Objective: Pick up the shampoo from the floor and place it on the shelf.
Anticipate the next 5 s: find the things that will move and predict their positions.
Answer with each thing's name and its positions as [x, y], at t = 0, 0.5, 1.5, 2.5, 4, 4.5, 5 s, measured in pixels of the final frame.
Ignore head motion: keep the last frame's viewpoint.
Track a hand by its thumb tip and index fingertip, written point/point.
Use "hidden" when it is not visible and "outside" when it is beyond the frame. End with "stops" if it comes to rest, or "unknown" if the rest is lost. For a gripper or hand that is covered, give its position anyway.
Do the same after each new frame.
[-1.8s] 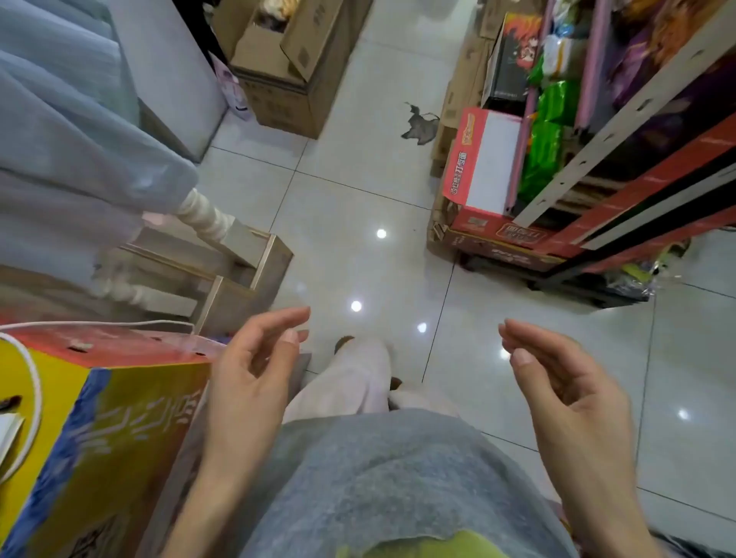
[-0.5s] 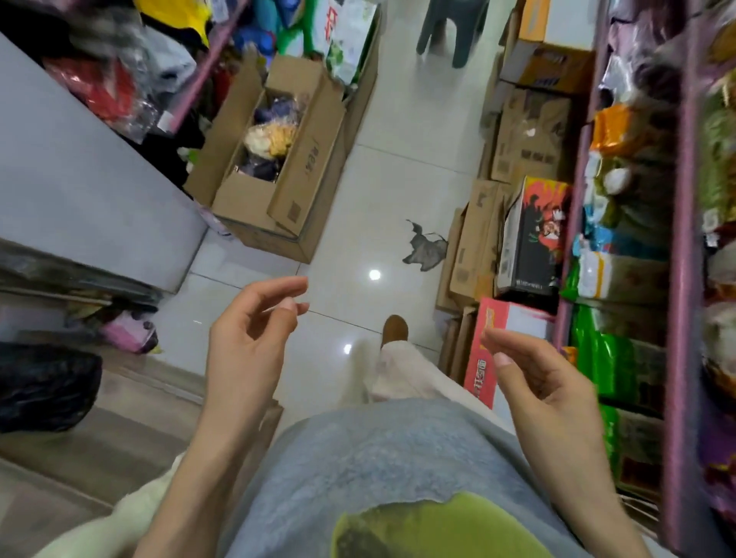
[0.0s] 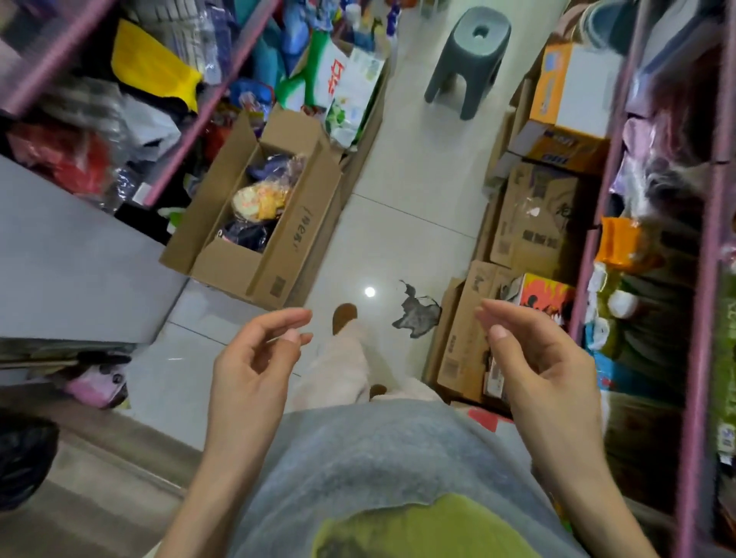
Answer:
left hand: [293, 331]/[309, 313] [311, 64]/[325, 48] outside outside outside outside outside
right hand: [495, 329]/[481, 305] [469, 108]/[464, 82] outside outside outside outside outside

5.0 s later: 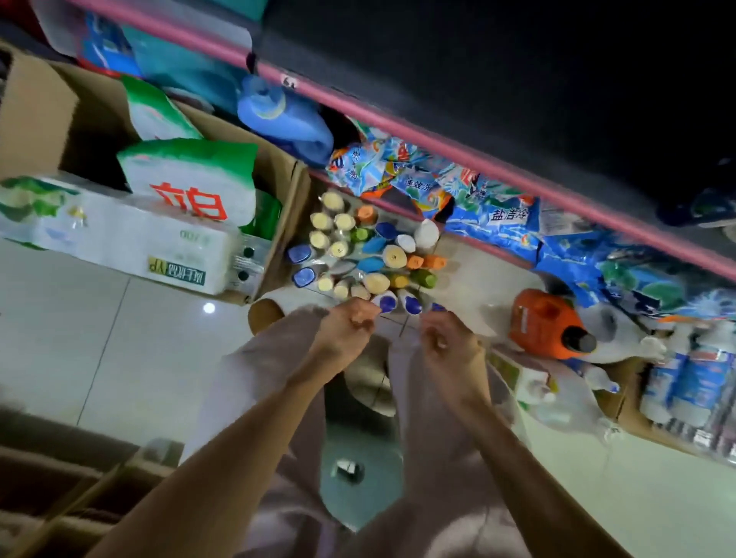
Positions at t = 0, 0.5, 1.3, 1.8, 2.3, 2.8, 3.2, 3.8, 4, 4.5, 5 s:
white pump shampoo bottle with yellow label: [384, 303] [390, 302] [370, 327] [380, 340] [419, 361] [443, 400] [459, 396] [382, 279] [362, 270] [348, 266] [342, 269]
white pump shampoo bottle with pink flower: [409, 301] [409, 301] [423, 306] [585, 223] [632, 96] [654, 81] stops
left hand: [373, 319]/[382, 315] [391, 307]/[386, 286] [386, 326]/[391, 318] [412, 320]/[421, 313] [470, 317]/[481, 314] [517, 382]/[538, 388] [487, 409]/[483, 305] [398, 284]/[398, 240] [382, 278]/[383, 233] [373, 265]/[368, 231] [368, 270]/[372, 227]
right hand: [427, 329]/[421, 319] [407, 301]/[410, 291] [434, 327]/[434, 322] [628, 349]/[616, 350] [633, 254]/[625, 232] [415, 363]/[433, 315] [438, 376]/[465, 312] [446, 176]/[423, 159] [416, 173]/[399, 153] [410, 160]/[385, 167] [352, 209]/[377, 160]

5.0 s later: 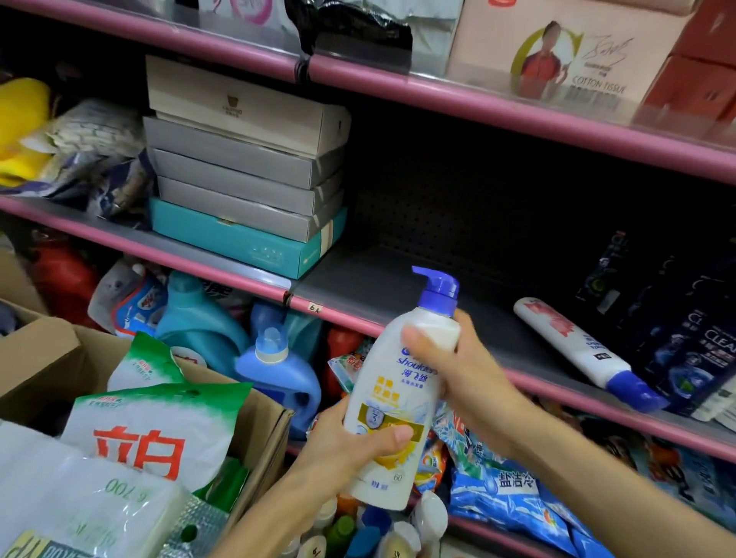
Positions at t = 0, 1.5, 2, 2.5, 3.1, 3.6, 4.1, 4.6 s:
white pump shampoo bottle with yellow label: [399, 397] [378, 202] stops
white pump shampoo bottle with pink flower: [581, 346] [581, 346] [581, 346] [581, 346] [543, 336] [546, 325] [442, 411] [456, 485]
left hand: [412, 442]/[402, 406] [396, 237]/[352, 203] [396, 237]/[355, 207] [396, 247]/[379, 239] [514, 339]/[533, 338] [575, 380]/[561, 295] [552, 482]/[529, 437] [566, 550]/[536, 508]
right hand: [404, 333]/[410, 318] [382, 159]/[406, 144] [381, 161]/[417, 142] [412, 216]/[419, 225] [568, 369]/[587, 337] [632, 326]/[621, 343] [620, 323]/[573, 357] [532, 358]/[496, 385]

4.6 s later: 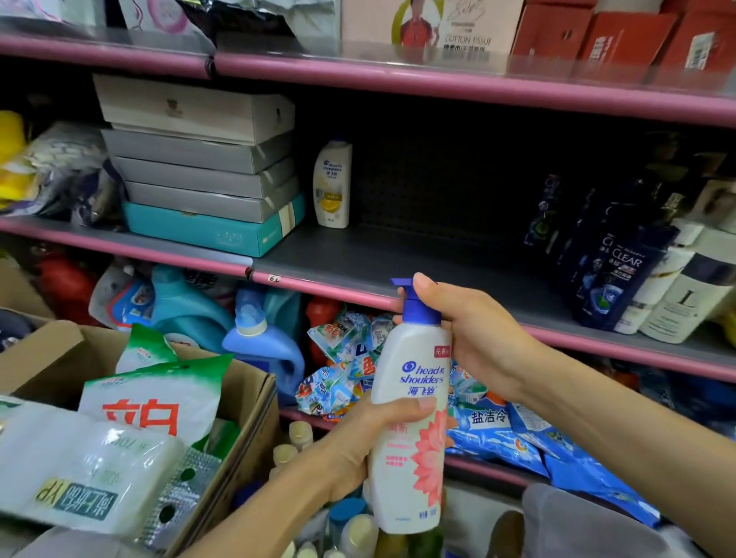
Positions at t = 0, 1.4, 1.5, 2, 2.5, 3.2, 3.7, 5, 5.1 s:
white pump shampoo bottle with pink flower: [412, 414] [421, 423] [420, 423] [412, 427] [392, 381] [343, 201] [321, 202] [327, 186] [327, 186]
left hand: [438, 418]/[438, 403] [441, 423]/[453, 406] [441, 422]/[454, 408] [436, 427]/[453, 416] [410, 356]/[426, 364] [359, 230]/[317, 213] [338, 238]/[299, 221] [342, 218]/[311, 207] [343, 219]/[312, 208]
right hand: [410, 278]/[395, 307] [437, 267]/[407, 301] [437, 268]/[407, 301] [428, 273]/[398, 303] [395, 298]/[383, 315] [329, 146]/[330, 152] [303, 152]/[317, 139] [317, 135]/[334, 109] [317, 134]/[335, 109]

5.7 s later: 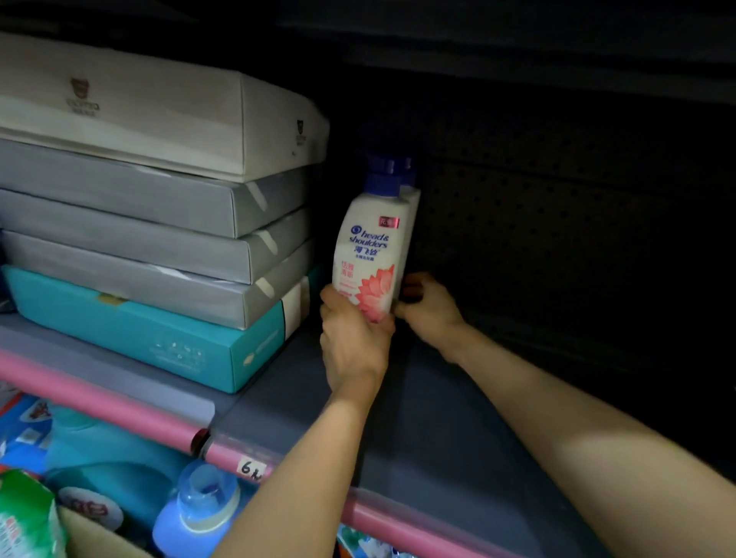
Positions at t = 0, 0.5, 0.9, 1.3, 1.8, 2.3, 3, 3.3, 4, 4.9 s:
white pump shampoo bottle with pink flower: [370, 253] [367, 254] [366, 255] [370, 262] [375, 269] stops
left hand: [390, 310]/[344, 293] [391, 317]/[339, 290] [389, 320]/[339, 291] [381, 334]/[363, 317] outside outside outside outside unknown
right hand: [386, 308]/[400, 284] [371, 312]/[386, 285] [374, 314]/[392, 292] [404, 352]/[419, 322] outside outside outside outside unknown

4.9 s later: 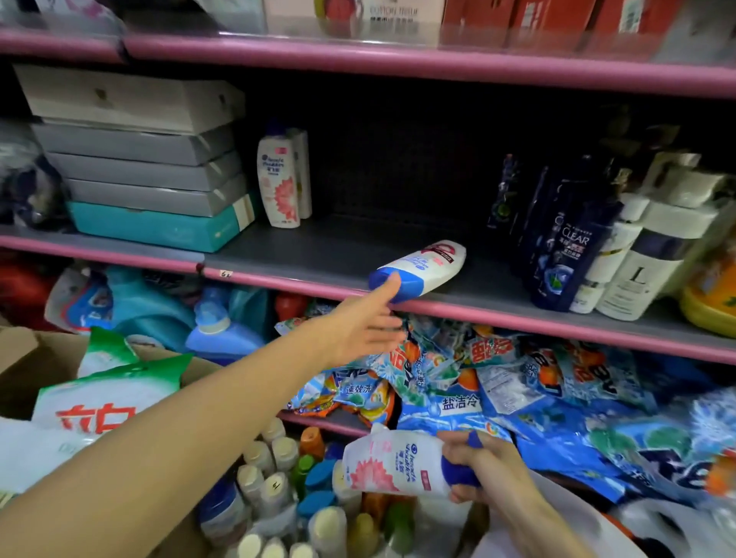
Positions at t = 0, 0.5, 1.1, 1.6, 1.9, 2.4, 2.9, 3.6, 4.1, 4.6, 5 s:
white pump shampoo bottle with pink flower: [403, 464] [311, 375] [291, 366] [288, 357] [268, 304] [248, 192] [250, 186] [261, 178] [262, 177] [262, 184] [262, 184]
left hand: [405, 277]/[397, 313] [329, 414]/[317, 335] [321, 410]/[306, 337] [321, 405]/[301, 332] [320, 350]/[291, 291] [287, 247]/[239, 191] [287, 229]/[246, 203] [294, 217]/[256, 199] [294, 216]/[260, 207] [347, 248]/[334, 227] [405, 310]/[406, 255]
right hand: [443, 455]/[437, 444] [365, 305]/[366, 319] [364, 292]/[350, 282] [357, 284]/[346, 274] [293, 261]/[302, 253] [256, 155]/[264, 146] [247, 160]/[252, 151] [250, 123]/[253, 107] [253, 127]/[257, 101] [357, 204]/[357, 193] [402, 307]/[402, 260]

